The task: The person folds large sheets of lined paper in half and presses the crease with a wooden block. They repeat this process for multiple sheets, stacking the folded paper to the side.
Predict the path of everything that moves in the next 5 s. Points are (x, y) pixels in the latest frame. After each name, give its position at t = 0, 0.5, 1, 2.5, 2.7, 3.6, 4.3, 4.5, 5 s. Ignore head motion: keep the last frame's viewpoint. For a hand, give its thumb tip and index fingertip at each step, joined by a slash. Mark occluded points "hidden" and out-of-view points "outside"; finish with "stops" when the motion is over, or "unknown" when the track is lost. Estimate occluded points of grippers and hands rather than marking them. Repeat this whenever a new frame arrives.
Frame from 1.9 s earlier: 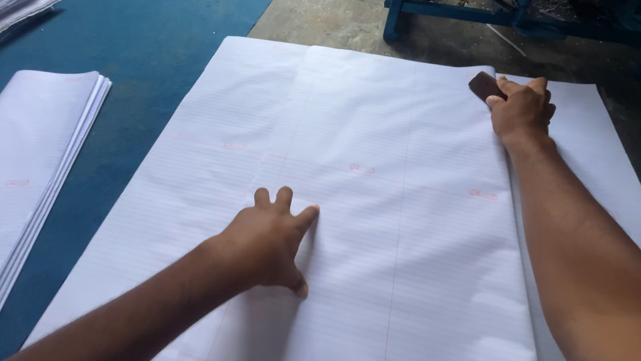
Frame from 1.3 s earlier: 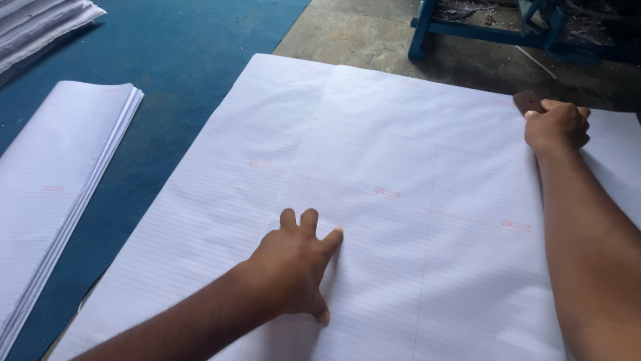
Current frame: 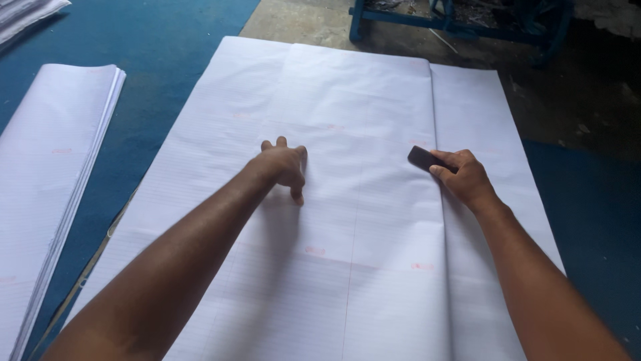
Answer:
dark wooden block: (438, 167) (446, 216) (447, 223) outside outside outside outside outside (546, 352)
folded bundle of lined paper sheets: (346, 219) (351, 219) (349, 222) (341, 242) (344, 244) (344, 245) (343, 235) (344, 236) (340, 230)
left hand: (300, 203)/(302, 158) (304, 203)/(304, 161) (289, 208)/(296, 197) (290, 270)/(293, 203) (291, 271)/(293, 203) (293, 271)/(295, 204) (293, 270)/(295, 203) (289, 270)/(294, 203) (285, 261)/(284, 200)
right hand: (431, 169)/(432, 154) (436, 218)/(434, 201) (435, 221)/(433, 202) outside outside outside outside outside/(468, 351) (538, 336)/(534, 317)

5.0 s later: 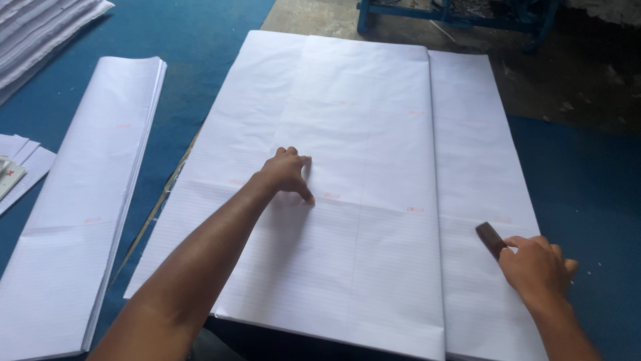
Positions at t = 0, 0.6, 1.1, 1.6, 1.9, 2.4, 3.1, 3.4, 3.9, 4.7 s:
dark wooden block: (508, 258) hidden hidden (486, 237) stops
folded bundle of lined paper sheets: (351, 183) (350, 178) (362, 175) (335, 168) (332, 169) (325, 172) (318, 171) stops
left hand: (308, 205)/(306, 161) (263, 157)/(264, 158) (278, 161)/(279, 162) (278, 159)/(277, 163) (278, 159)/(277, 163) (278, 158)/(280, 162) (283, 158)/(281, 155) stops
right hand: (509, 257)/(507, 246) (421, 181)/(442, 179) (428, 160)/(429, 160) (360, 146)/(359, 145) (354, 163)/(382, 134) (346, 159)/(370, 127) (323, 162)/(354, 133) (321, 162)/(353, 133) (320, 163)/(351, 134) (319, 167)/(348, 138)

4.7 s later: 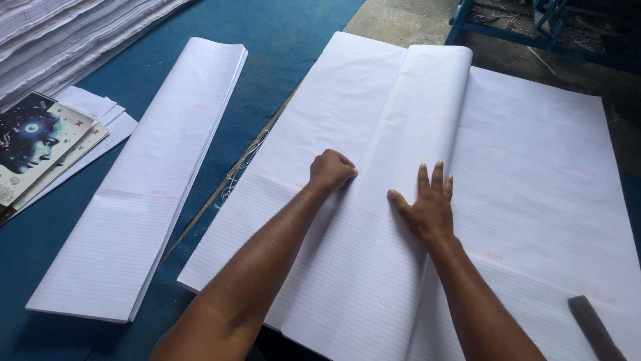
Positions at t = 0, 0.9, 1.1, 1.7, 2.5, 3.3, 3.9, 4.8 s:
dark wooden block: (597, 332) (597, 332) (597, 332) (597, 332) (595, 351) (597, 344) (474, 161) (431, 154)
left hand: (355, 172)/(353, 171) (354, 169)/(359, 156) (360, 170)/(365, 166) (394, 203)/(381, 163) (391, 203)/(389, 166) (389, 187)/(394, 164) (402, 160)/(387, 144) (398, 152)/(381, 128)
right hand: (390, 194)/(426, 168) (388, 194)/(423, 170) (387, 195)/(423, 170) (435, 200)/(444, 186) (582, 343)/(591, 326) (577, 335)/(584, 329) (457, 169)/(459, 145) (426, 174)/(421, 156)

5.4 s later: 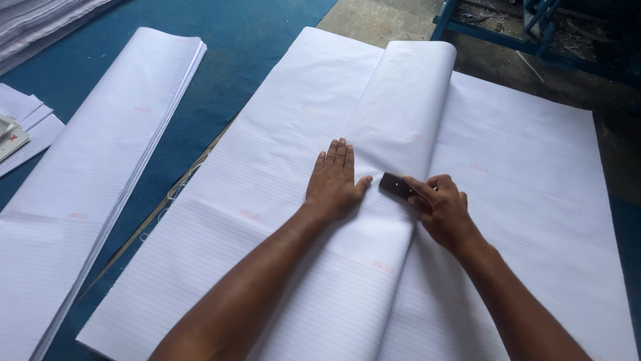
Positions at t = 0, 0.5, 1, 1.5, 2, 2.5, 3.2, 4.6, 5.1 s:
dark wooden block: (414, 196) (425, 143) (438, 107) (449, 76) (458, 66) (460, 65) (442, 114) (402, 267) (408, 272)
folded bundle of lined paper sheets: (366, 221) (369, 219) (381, 210) (387, 201) (393, 194) (394, 191) (374, 212) (361, 226) (354, 228)
left hand: (370, 177)/(348, 145) (369, 176)/(348, 143) (371, 180)/(350, 146) (372, 182)/(351, 149) (376, 188)/(355, 148) (374, 188)/(352, 150) (372, 180)/(352, 145) (368, 181)/(350, 147) (341, 218)/(322, 183)
right hand: (412, 201)/(405, 181) (422, 151)/(418, 134) (437, 119)/(436, 104) (450, 89)/(454, 74) (457, 78)/(465, 65) (460, 77)/(470, 64) (441, 125)/(438, 112) (400, 265)/(393, 243) (403, 260)/(396, 238)

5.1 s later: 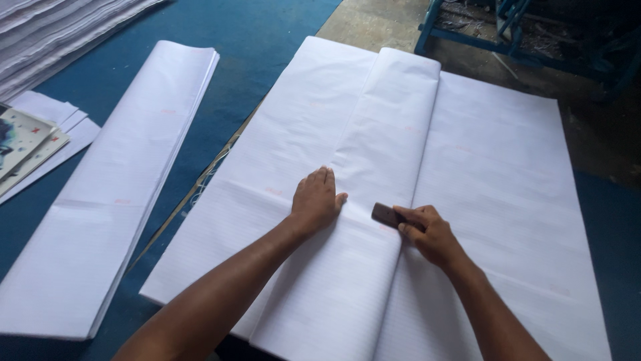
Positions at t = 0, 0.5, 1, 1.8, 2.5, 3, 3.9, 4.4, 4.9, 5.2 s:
dark wooden block: (404, 222) (407, 220) (411, 220) (396, 273) (373, 350) outside (521, 317) (525, 325) (537, 341) (537, 341)
folded bundle of lined paper sheets: (359, 203) (362, 204) (361, 205) (358, 210) (354, 210) (357, 211) (364, 215) (366, 214) (365, 219) (364, 211)
left hand: (347, 194)/(330, 166) (325, 214)/(308, 218) (314, 219)/(308, 224) (312, 222)/(303, 221) (313, 223)/(306, 222) (313, 222)/(307, 221) (313, 232)/(315, 215) (324, 234)/(327, 218) (410, 258)/(392, 221) (394, 236)/(386, 206)
right hand: (401, 226)/(394, 210) (403, 224)/(397, 208) (405, 223)/(403, 206) (391, 277)/(388, 256) (371, 359)/(364, 331) outside/(355, 354) (509, 317)/(515, 296) (522, 322)/(532, 316) (509, 310)/(522, 300) (499, 311)/(510, 299)

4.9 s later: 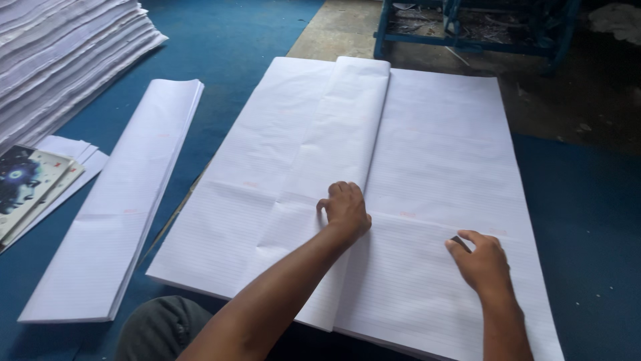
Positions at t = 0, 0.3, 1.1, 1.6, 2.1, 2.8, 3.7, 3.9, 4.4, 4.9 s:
folded bundle of lined paper sheets: (322, 189) (324, 184) (298, 157) (266, 181) (265, 178) (125, 163) (100, 187) (102, 187) (113, 192) (116, 189)
left hand: (364, 215)/(346, 187) (353, 202)/(342, 177) (291, 108)/(290, 113) (240, 169)/(244, 172) (238, 171)/(228, 160) (93, 147)/(92, 142) (71, 183)/(70, 179) (73, 185)/(75, 181) (88, 175)/(84, 178) (87, 174)/(75, 173)
right hand: (447, 242)/(462, 234) (437, 243)/(450, 235) (308, 185)/(301, 196) (279, 213)/(288, 217) (273, 205)/(288, 194) (130, 181)/(151, 168) (98, 214)/(126, 203) (96, 215)/(124, 214) (106, 219)/(140, 202) (108, 229)/(153, 199)

